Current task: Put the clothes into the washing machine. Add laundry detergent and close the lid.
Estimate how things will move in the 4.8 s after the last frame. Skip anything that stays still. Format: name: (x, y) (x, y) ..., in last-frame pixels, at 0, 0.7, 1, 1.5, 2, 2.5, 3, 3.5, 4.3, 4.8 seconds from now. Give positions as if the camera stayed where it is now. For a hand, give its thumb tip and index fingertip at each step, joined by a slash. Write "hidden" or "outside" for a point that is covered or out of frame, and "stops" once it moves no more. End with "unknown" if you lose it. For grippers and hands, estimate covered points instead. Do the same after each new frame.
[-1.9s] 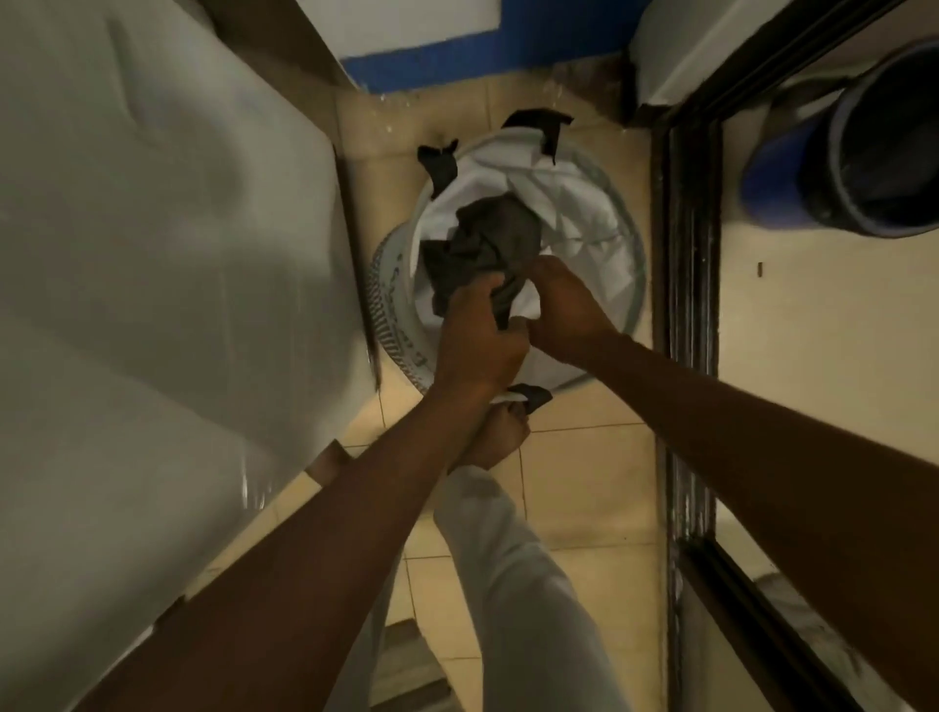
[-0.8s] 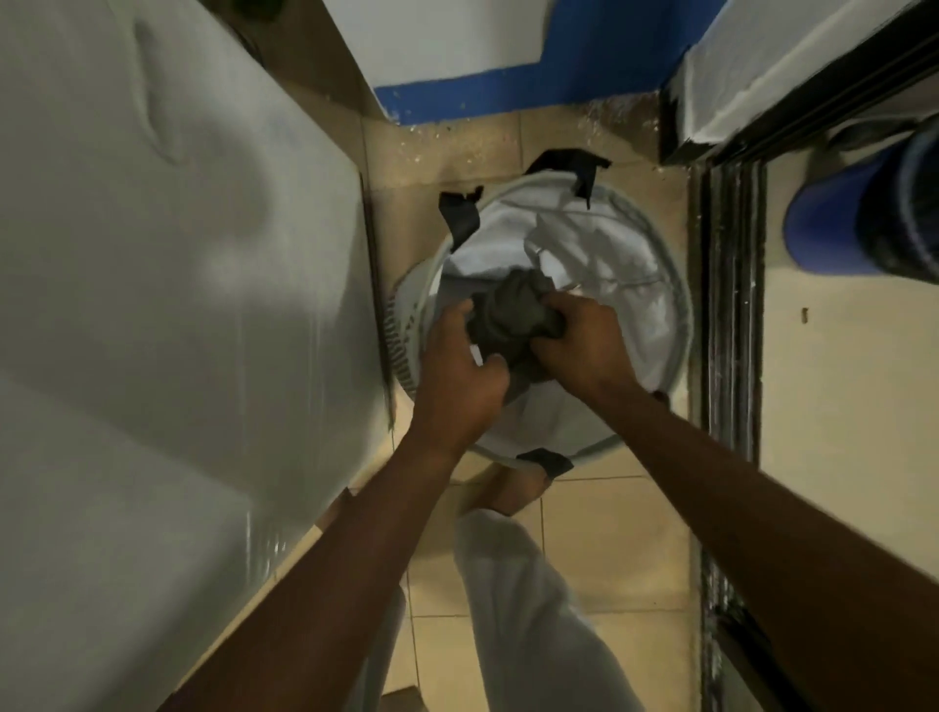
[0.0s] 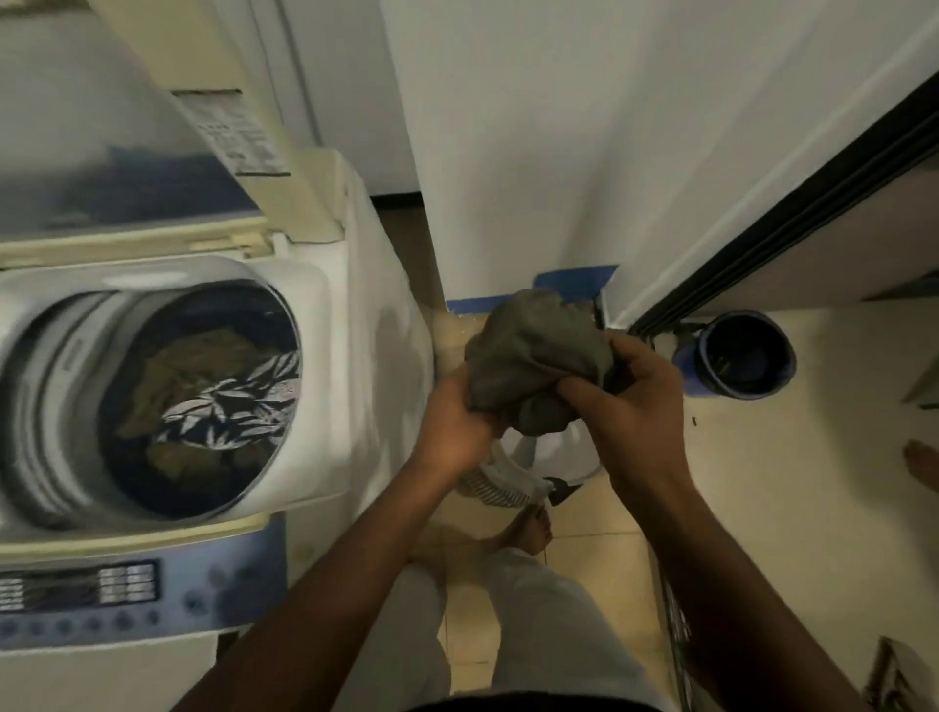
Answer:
dark olive green garment: (536, 360) (282, 293) (144, 322) (167, 361) (181, 425) stops
white detergent drawer: hidden hidden hidden (90, 286) (90, 286) (90, 286) (121, 277) (130, 280) (74, 292) (59, 317)
left hand: (514, 386)/(508, 377) outside outside outside (25, 442)/(0, 417) (51, 331)/(62, 331) (105, 275)/(142, 285) (93, 273)/(139, 294) (71, 312)/(92, 324) outside
right hand: (557, 372)/(566, 345) (270, 370)/(277, 314) (65, 374)/(82, 297) (71, 422)/(80, 372) (143, 408)/(140, 389) (103, 321)/(109, 313) (114, 268)/(108, 269) (119, 274)/(149, 293) (77, 329)/(61, 331) outside

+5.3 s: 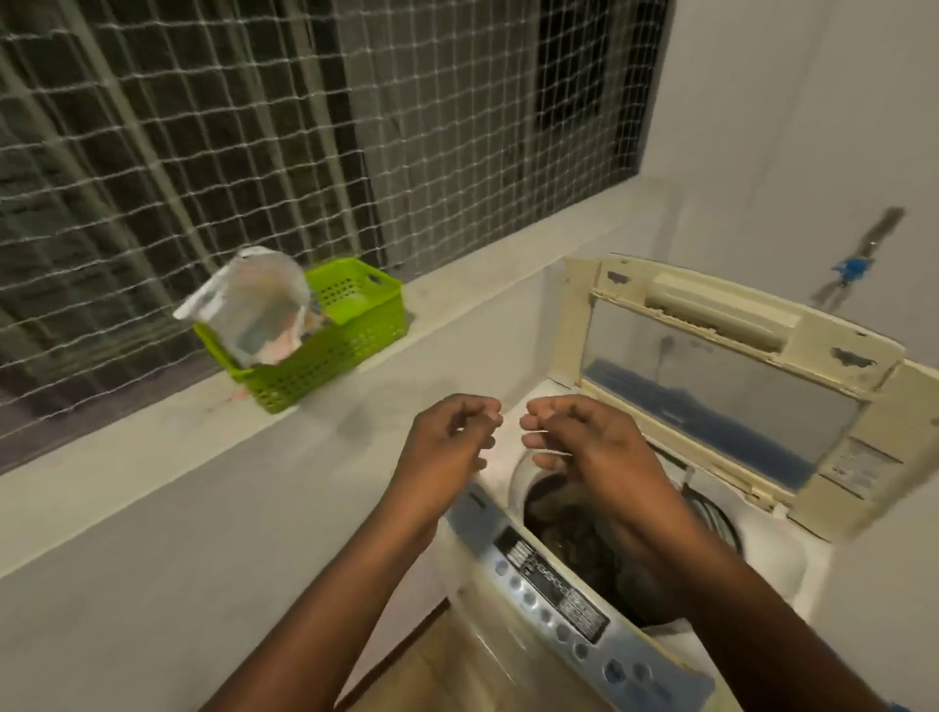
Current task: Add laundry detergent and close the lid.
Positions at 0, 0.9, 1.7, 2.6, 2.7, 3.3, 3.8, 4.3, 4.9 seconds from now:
pink plastic spoon: hidden (267, 326) (275, 324) (299, 315) (298, 313) (482, 359) (675, 448) (702, 463) (681, 461)
left hand: (489, 413)/(502, 410) (206, 326)/(186, 297) (194, 308)/(194, 289) (189, 325)/(190, 322) (195, 338)/(201, 347) (394, 418)/(402, 420) (555, 463)/(563, 468) (613, 454)/(614, 459) (606, 460)/(607, 465)
right hand: (548, 414)/(530, 409) (266, 339)/(277, 330) (273, 320)/(292, 326) (304, 302)/(310, 321) (307, 299)/(312, 317) (531, 354)/(522, 365) (722, 456)/(709, 470) (733, 479)/(722, 484) (707, 469)/(697, 466)

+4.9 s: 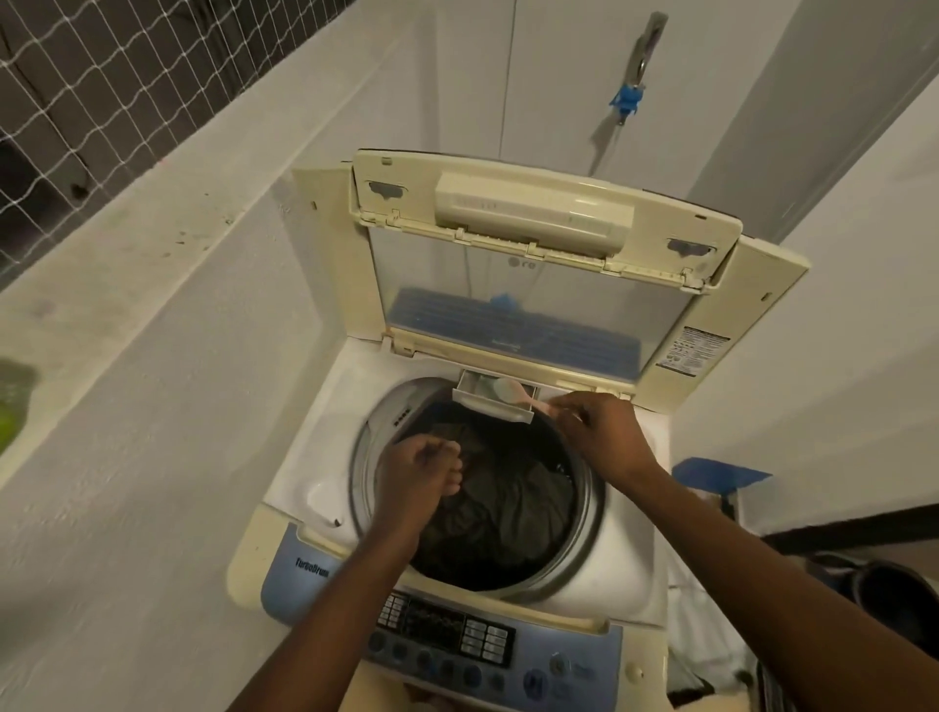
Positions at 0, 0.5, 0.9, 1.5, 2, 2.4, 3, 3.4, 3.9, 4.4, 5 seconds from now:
pink plastic spoon: (528, 399) (523, 394) (529, 382) (494, 404) (148, 558) outside outside outside outside hidden hidden
left hand: (452, 444)/(454, 449) (449, 441)/(452, 445) (446, 419)/(448, 423) (401, 448)/(410, 453) (57, 697)/(87, 685) outside outside outside (10, 694)/(24, 697) (390, 480)/(396, 465) (472, 408)/(462, 384)
right hand: (560, 409)/(548, 407) (549, 429)/(543, 414) (562, 400)/(553, 396) (588, 433)/(566, 422) (303, 607)/(266, 581) unknown

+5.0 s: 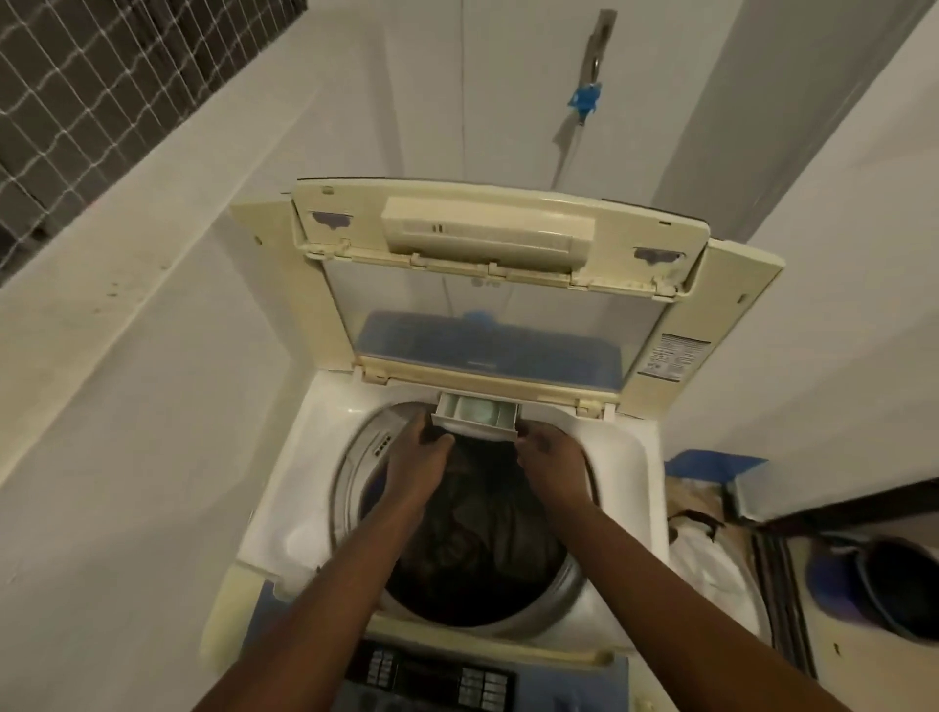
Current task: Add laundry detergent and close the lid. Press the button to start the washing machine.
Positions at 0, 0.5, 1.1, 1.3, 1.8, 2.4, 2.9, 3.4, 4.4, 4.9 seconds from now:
washing machine lid with window: (494, 298) (494, 298) (494, 298) (494, 298) (494, 298) (494, 298) (485, 317) (484, 412) (463, 495) (461, 501)
left hand: (450, 436)/(439, 410) (456, 437)/(461, 403) (465, 416)/(466, 402) (463, 413)/(465, 401) (415, 389)/(409, 356) (474, 207)/(481, 147) (470, 242)/(476, 209) (434, 475)/(443, 432) (432, 631)/(438, 612) (422, 671)/(432, 615)
right hand: (521, 446)/(512, 439) (516, 446)/(500, 423) (493, 418)/(499, 396) (490, 419)/(488, 401) (514, 382)/(509, 364) (530, 216)/(536, 159) (521, 275)/(542, 215) (488, 514)/(494, 445) (469, 635)/(472, 623) (498, 669)/(483, 631)

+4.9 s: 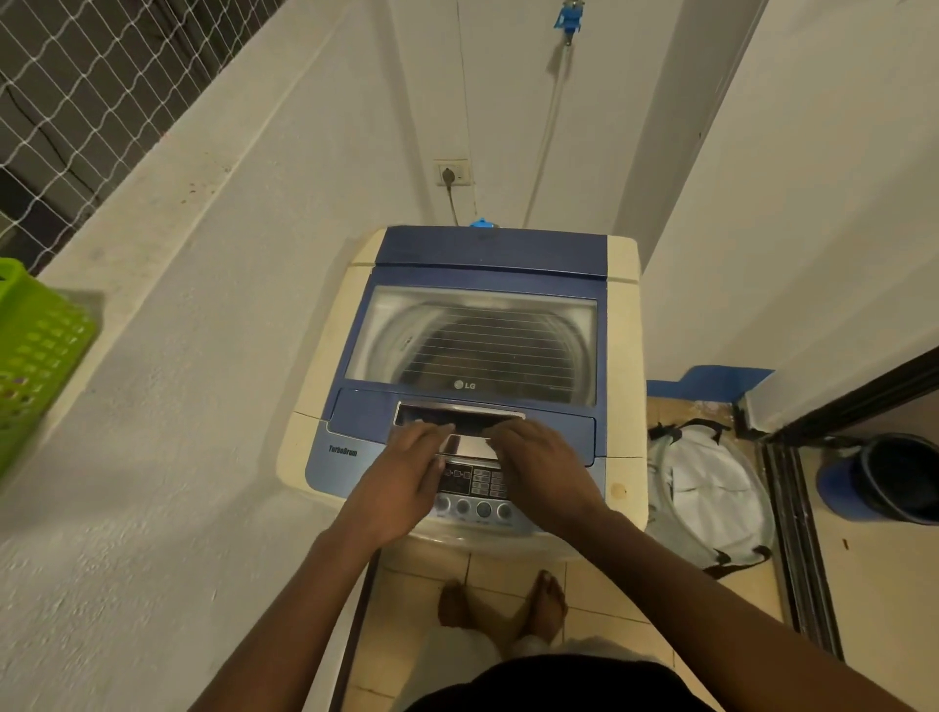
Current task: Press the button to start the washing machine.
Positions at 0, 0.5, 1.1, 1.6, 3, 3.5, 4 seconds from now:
left hand: (440, 458)/(447, 426) (417, 533)/(421, 488) (414, 560)/(414, 510) (417, 553)/(416, 502) (417, 547)/(421, 493) (417, 547)/(419, 502) (421, 543)/(421, 503)
right hand: (499, 458)/(486, 434) (581, 532)/(563, 499) (571, 559)/(559, 498) (589, 562)/(558, 508) (558, 573)/(541, 529) (556, 564)/(534, 513) (554, 555)/(532, 506)

